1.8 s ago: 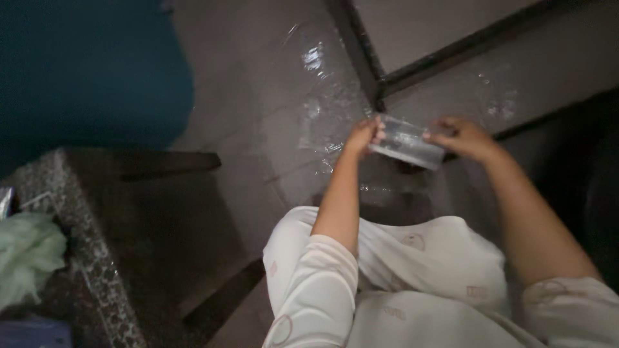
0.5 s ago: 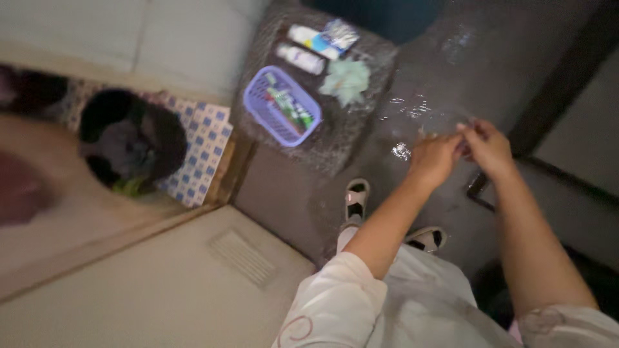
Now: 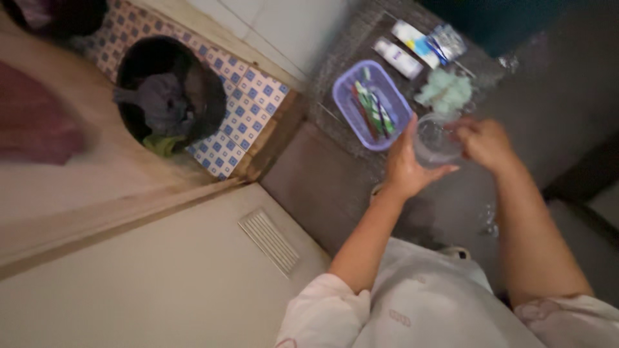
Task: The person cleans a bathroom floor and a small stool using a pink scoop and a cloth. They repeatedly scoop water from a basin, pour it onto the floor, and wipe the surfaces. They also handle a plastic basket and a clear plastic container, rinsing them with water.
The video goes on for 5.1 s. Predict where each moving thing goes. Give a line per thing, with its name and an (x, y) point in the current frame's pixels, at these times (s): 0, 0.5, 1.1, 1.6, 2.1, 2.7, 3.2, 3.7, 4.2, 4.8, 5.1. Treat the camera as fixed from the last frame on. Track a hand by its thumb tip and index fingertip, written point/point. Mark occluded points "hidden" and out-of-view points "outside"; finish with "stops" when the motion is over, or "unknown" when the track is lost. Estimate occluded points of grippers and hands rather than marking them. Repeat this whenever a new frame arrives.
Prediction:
clear plastic container: (437, 140) (291, 141) (280, 137) (291, 142) (281, 148) (279, 143) (281, 140) (275, 148) (375, 111) (565, 27) outside
bunch of toothbrushes: (368, 106) (368, 106) (348, 100) (305, 101) (271, 149) (268, 139) (266, 129) (262, 136) (372, 88) outside outside
white and green toothpaste tube: (381, 112) (381, 112) (381, 112) (381, 112) (381, 112) (373, 104) (362, 96) (302, 148) (391, 113) (526, 42) (573, 14)
left hand: (453, 169)/(408, 115) (319, 151)/(276, 136) (309, 151)/(267, 132) (320, 154)/(282, 135) (311, 156)/(271, 148) (311, 153)/(270, 140) (311, 147)/(271, 129) (311, 154)/(265, 138) (416, 130)/(356, 91) (609, 45)/(515, 12) outside
right hand: (460, 130)/(448, 128) (355, 124)/(372, 111) (355, 112)/(365, 98) (307, 110)/(312, 98) (292, 158)/(289, 128) (368, 119)/(378, 107) (328, 109)/(335, 100) (293, 127)/(299, 130) (450, 81)/(451, 75) outside outside

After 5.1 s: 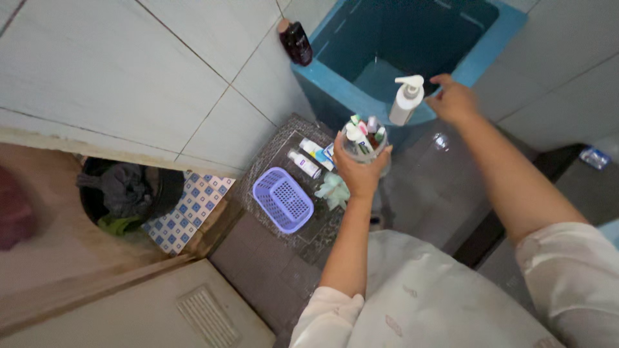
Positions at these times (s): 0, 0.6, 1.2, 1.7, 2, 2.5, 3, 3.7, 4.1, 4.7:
clear plastic container: (364, 144) (407, 90) (477, 57) (511, 40) (520, 36) (521, 40) (472, 52) hidden hidden hidden
bunch of toothbrushes: (369, 131) (415, 85) (482, 57) (515, 41) (526, 34) (526, 37) hidden hidden hidden hidden
white and green toothpaste tube: (359, 140) (401, 90) (468, 58) (503, 38) (511, 32) (515, 35) (478, 44) hidden hidden hidden
white pump bottle: (406, 102) (441, 102) (522, 34) (549, 10) (559, 1) (561, 11) (512, 21) hidden hidden hidden
purple plastic basket: (283, 200) (283, 200) (283, 200) (283, 200) (283, 200) (283, 200) (283, 200) (283, 200) (225, 167) (211, 189)
left hand: (390, 149)/(343, 130) (430, 105)/(386, 82) (491, 77)/(451, 51) (516, 66)/(486, 32) (524, 63)/(492, 25) (517, 71)/(492, 27) (449, 87)/(411, 73) (259, 176)/(243, 172) (244, 192)/(238, 189) (235, 206)/(236, 202)
right hand: (427, 101)/(434, 80) (448, 100)/(453, 88) (551, 32)/(539, 27) (576, 5)/(563, 3) outside (597, 8)/outside (493, 49)/(486, 40) (294, 145)/(291, 141) (285, 159)/(284, 158) (284, 170)/(286, 164)

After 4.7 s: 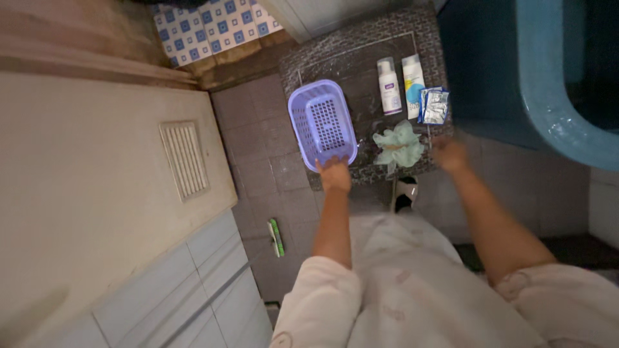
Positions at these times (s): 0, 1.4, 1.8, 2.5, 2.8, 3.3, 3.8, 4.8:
purple plastic basket: (322, 126) outside outside outside outside outside outside outside
left hand: (342, 167)/(345, 160) outside outside outside outside (577, 330)/(581, 335) (584, 336)/(589, 343) (611, 335)/(617, 343)
right hand: (427, 152)/(434, 143) outside outside outside outside outside outside outside

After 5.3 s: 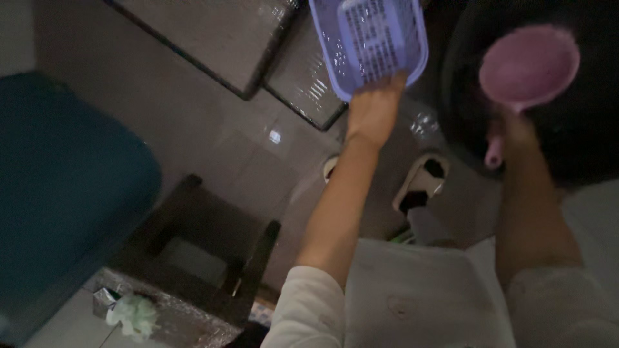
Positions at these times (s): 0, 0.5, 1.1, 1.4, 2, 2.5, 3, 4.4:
purple plastic basket: (368, 41) (314, 30) (225, 77) (162, 124) (133, 113) (117, 101) (134, 146) (146, 158)
pink water scoop: (529, 67) (437, 76) (249, 34) (168, 70) (71, 127) (79, 107) outside outside
left hand: (389, 94)/(400, 80) (337, 84)/(339, 79) (251, 97)/(256, 94) (168, 115)/(160, 97) (108, 143)/(109, 135) (119, 174)/(121, 152) (123, 143)/(108, 136) (162, 140)/(163, 135)
right hand: (495, 101)/(498, 107) (427, 148)/(428, 142) (302, 110)/(295, 78) (242, 143)/(233, 128) (183, 185)/(180, 167) (206, 187)/(194, 157) (172, 248)/(147, 215) (182, 260)/(146, 229)

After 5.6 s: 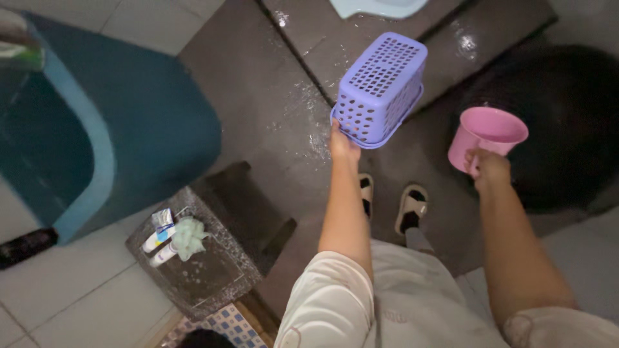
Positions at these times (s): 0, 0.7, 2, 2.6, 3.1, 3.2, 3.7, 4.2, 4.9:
purple plastic basket: (379, 90) (373, 112) outside outside outside outside outside outside outside
pink water scoop: (486, 138) (449, 152) stops
left hand: (334, 120)/(346, 112) (341, 128)/(351, 116) (190, 259)/(195, 248) (197, 279)/(189, 264) (186, 302)/(150, 304) (178, 303)/(147, 308) (190, 295)/(166, 298) (192, 293)/(171, 293) (211, 278)/(193, 278)
right hand: (476, 148)/(473, 148) (457, 118)/(453, 109) (258, 152)/(267, 155) (186, 234)/(193, 213) (201, 224)/(203, 213) (200, 217)/(203, 211) (181, 187)/(179, 188) (171, 179)/(176, 174) (245, 187)/(247, 182)

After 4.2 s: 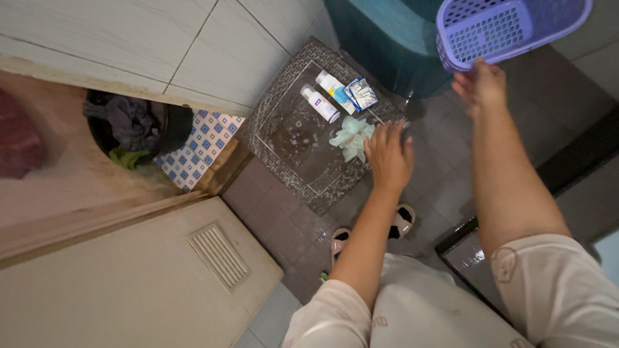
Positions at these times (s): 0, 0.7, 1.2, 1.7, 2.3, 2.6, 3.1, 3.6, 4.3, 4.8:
purple plastic basket: (508, 24) (427, 18) (427, 18) (427, 18) hidden hidden hidden hidden hidden hidden
pink water scoop: (598, 301) (598, 301) (598, 301) (598, 301) (598, 301) outside (588, 333) (571, 325) (576, 320) outside
left hand: (410, 141)/(400, 122) (416, 148)/(406, 131) (470, 176)/(464, 158) (544, 283)/(549, 265) (532, 306)/(538, 295) (522, 303)/(529, 296) (518, 300)/(526, 294) (534, 302)/(541, 296) (537, 295)/(543, 289) (544, 276)/(549, 267)
right hand: (479, 59)/(475, 60) (475, 131)/(468, 128) (499, 170)/(492, 165) (544, 306)/(538, 296) outside outside (520, 338)/(533, 347) (498, 302)/(492, 314) (513, 299)/(505, 301) (521, 300)/(510, 303)

